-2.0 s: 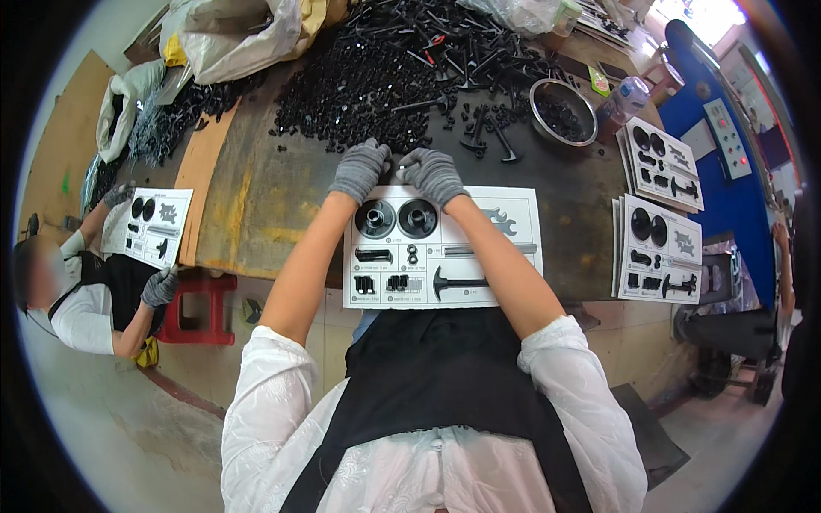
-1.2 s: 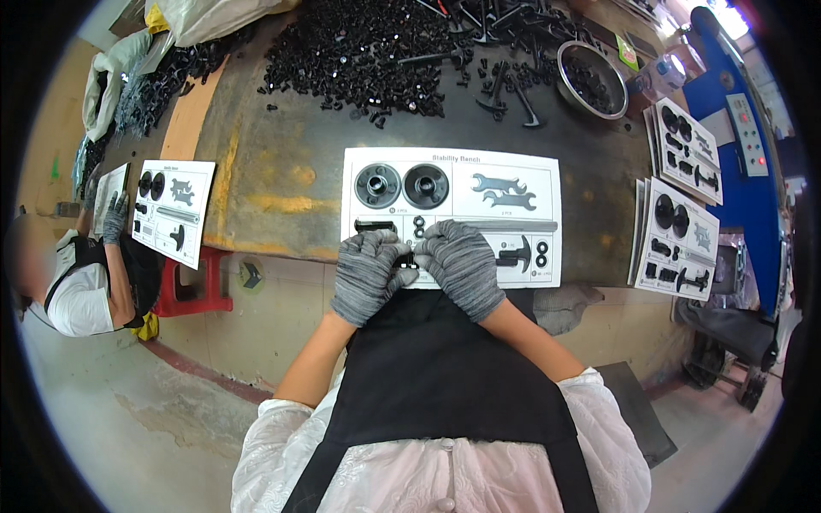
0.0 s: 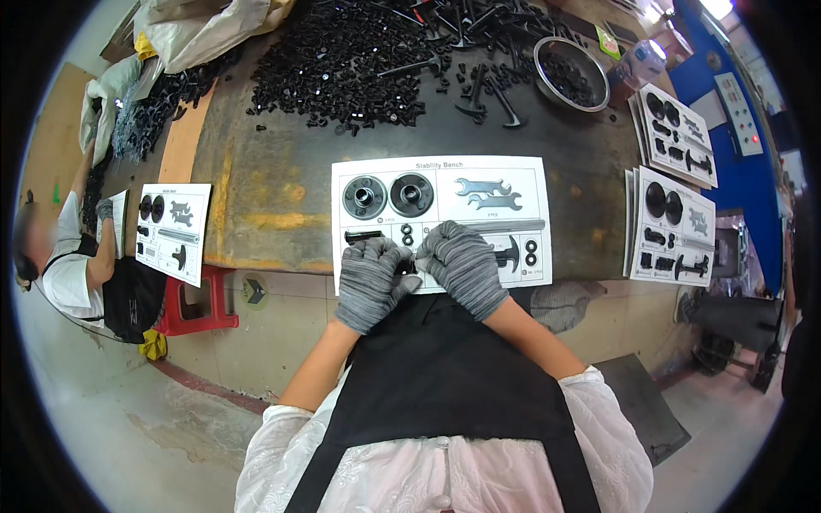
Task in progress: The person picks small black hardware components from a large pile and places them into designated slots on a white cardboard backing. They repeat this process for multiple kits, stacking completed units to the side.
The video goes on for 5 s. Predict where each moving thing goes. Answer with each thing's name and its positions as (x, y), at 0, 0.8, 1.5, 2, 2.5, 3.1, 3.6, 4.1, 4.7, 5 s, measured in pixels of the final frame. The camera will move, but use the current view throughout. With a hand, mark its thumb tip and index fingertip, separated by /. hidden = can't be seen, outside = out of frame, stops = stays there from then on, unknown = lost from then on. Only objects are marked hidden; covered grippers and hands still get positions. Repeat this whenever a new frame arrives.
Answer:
white hardware kit card: (441, 224) (449, 222) (523, 236) (550, 243) (541, 246) (658, 225) (673, 236) (688, 235) stops
white hardware kit card: (171, 230) (171, 230) (171, 230) (171, 230) (171, 230) (171, 230) (171, 230) (171, 230) (182, 225) (219, 225)
left hand: (415, 279)/(406, 255) (330, 256)/(327, 251) (482, 351)/(486, 336) (542, 153)/(538, 129) (489, 136)/(485, 129) (586, 168)/(580, 160) (638, 226)/(636, 219) (336, 158)/(329, 148) (190, 260)/(181, 252) (239, 266)/(222, 256)
right hand: (421, 266)/(429, 255) (418, 311)/(427, 332) (532, 332)/(519, 318) (571, 332)/(570, 312) (562, 336)/(571, 301) (696, 265)/(693, 248) (710, 259)/(711, 245) (727, 252)/(730, 242) (526, 171)/(519, 157) (315, 288)/(319, 285)

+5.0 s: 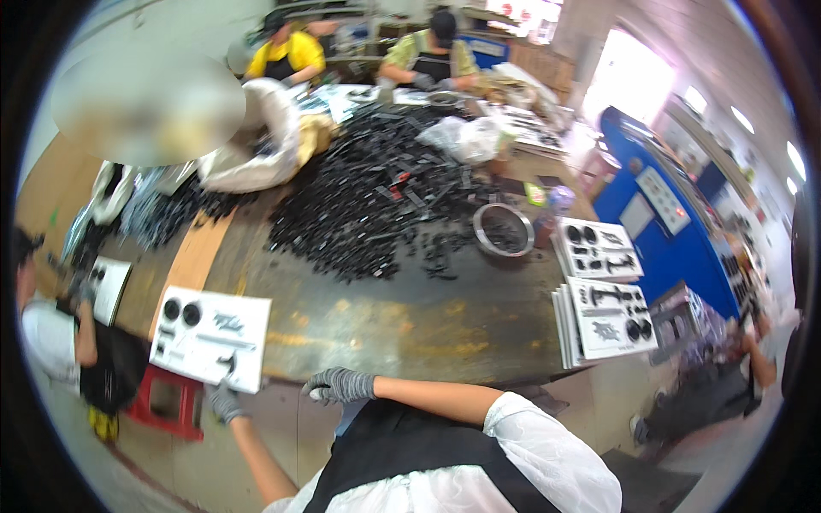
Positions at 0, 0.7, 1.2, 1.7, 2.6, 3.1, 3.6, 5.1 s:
white hardware kit card: (210, 337) (351, 353) (405, 352) (413, 350) stops
black T-handle pin: (432, 262) (432, 262) (427, 263) (421, 264) (431, 379) (419, 380) stops
left hand: (225, 377)/(210, 365) (375, 413)/(377, 407) (429, 266)/(424, 261) (424, 260)/(412, 250) (418, 388)/(422, 377) (380, 355)/(387, 343) (296, 350)/(295, 346) (294, 350)/(294, 347)
right hand: (309, 396)/(310, 397) (430, 395)/(421, 401) (490, 383)/(486, 392) (506, 375)/(501, 368) (457, 374)/(458, 368) (483, 248)/(487, 238) (496, 237)/(498, 233) (512, 281)/(503, 281)

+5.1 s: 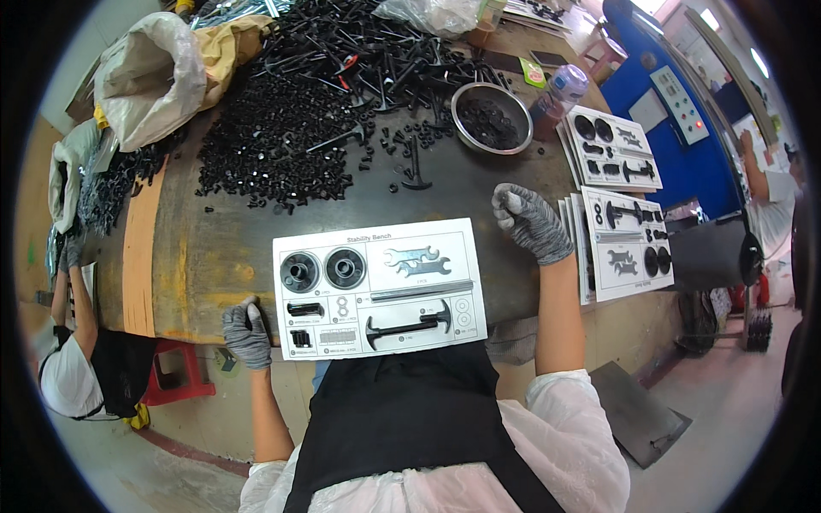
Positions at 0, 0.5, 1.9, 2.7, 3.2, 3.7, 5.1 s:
left hand: (250, 305)/(251, 301) (248, 304)/(250, 299) (250, 303)/(251, 298) (243, 304)/(244, 297) (245, 307)/(246, 300) (274, 296)/(272, 293) (262, 202)/(254, 194)
right hand: (508, 195)/(495, 193) (423, 199)/(425, 197) (496, 127)/(504, 125) (466, 320)/(469, 303) (472, 312)/(472, 300) (487, 265)/(484, 251) (484, 263)/(479, 256)

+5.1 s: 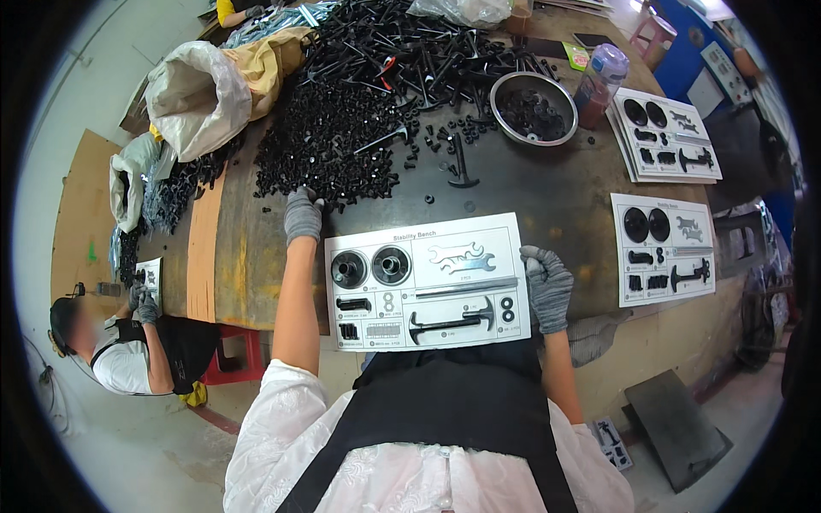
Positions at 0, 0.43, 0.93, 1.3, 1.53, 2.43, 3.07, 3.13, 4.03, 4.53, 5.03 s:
pair of black nuts: hidden hidden hidden (414, 211) (413, 217) (387, 304) stops
left hand: (316, 205)/(308, 197) (379, 208)/(376, 197) (426, 201)/(421, 192) (409, 222)/(421, 202) (411, 219)/(414, 194) (331, 241)/(327, 235) (345, 280)/(339, 269) (352, 308)/(347, 297) (375, 343)/(366, 330) (346, 210)/(349, 201) (384, 344)/(377, 330)
right hand: (529, 262)/(525, 255) (527, 260)/(523, 251) (525, 259)/(521, 251) (525, 259)/(521, 251) (526, 258)/(522, 250) (461, 239)/(455, 221) (405, 193)/(398, 186) (403, 192)/(396, 186) (377, 327)/(382, 318) (391, 196)/(399, 182) (392, 327)/(388, 314)

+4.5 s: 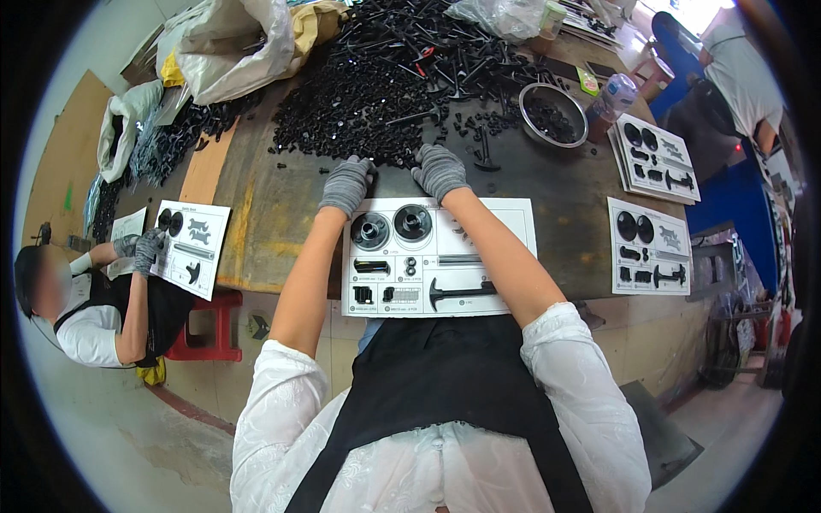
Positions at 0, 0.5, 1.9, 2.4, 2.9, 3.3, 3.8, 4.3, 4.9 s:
left hand: (369, 177)/(372, 169) (397, 311)/(393, 295) (373, 180)/(368, 174) (372, 233)/(370, 221) (405, 311)/(405, 297) (401, 300)/(389, 277) (325, 172)/(322, 164) (322, 194)/(313, 190) (412, 308)/(412, 286)
right hand: (415, 171)/(424, 160) (409, 292)/(406, 280) (424, 180)/(429, 171) (430, 224)/(426, 208) (419, 291)/(405, 275) (414, 276)/(406, 261) (417, 177)/(425, 166) (436, 182)/(432, 177) (424, 237)/(419, 217)

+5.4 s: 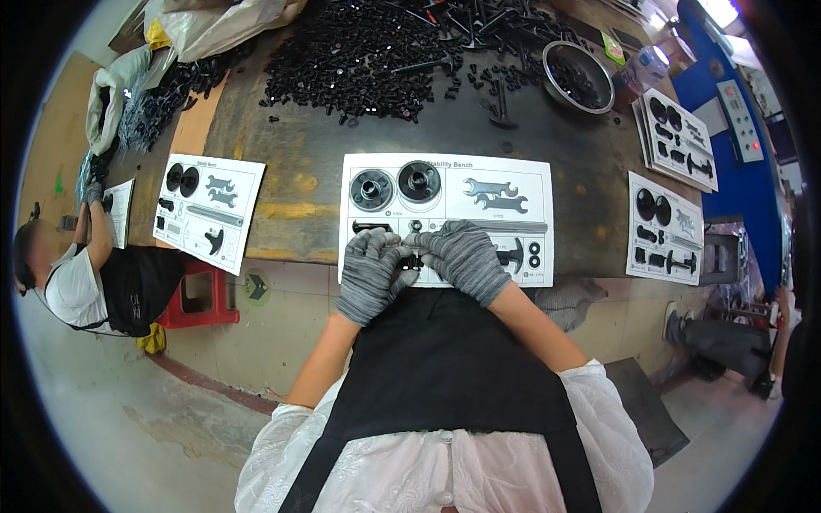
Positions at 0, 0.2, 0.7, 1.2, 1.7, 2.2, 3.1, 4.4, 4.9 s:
white hardware kit card: (446, 219) (446, 219) (446, 219) (455, 219) (494, 214) (548, 240) (592, 251) (681, 233) (681, 233)
left hand: (412, 275)/(409, 250) (413, 275)/(406, 250) (367, 250)/(356, 233) (345, 256)/(337, 253) (433, 310)/(430, 303) (526, 186)/(531, 164) (520, 155)/(524, 148) (410, 165)/(412, 146) (198, 247)/(192, 239)
right hand: (426, 260)/(415, 240) (423, 257)/(413, 239) (443, 189)/(419, 169) (421, 302)/(430, 316) (488, 307)/(471, 292) (596, 316)/(578, 304) (628, 329)/(627, 302) (712, 265)/(714, 258) (482, 245)/(469, 238)

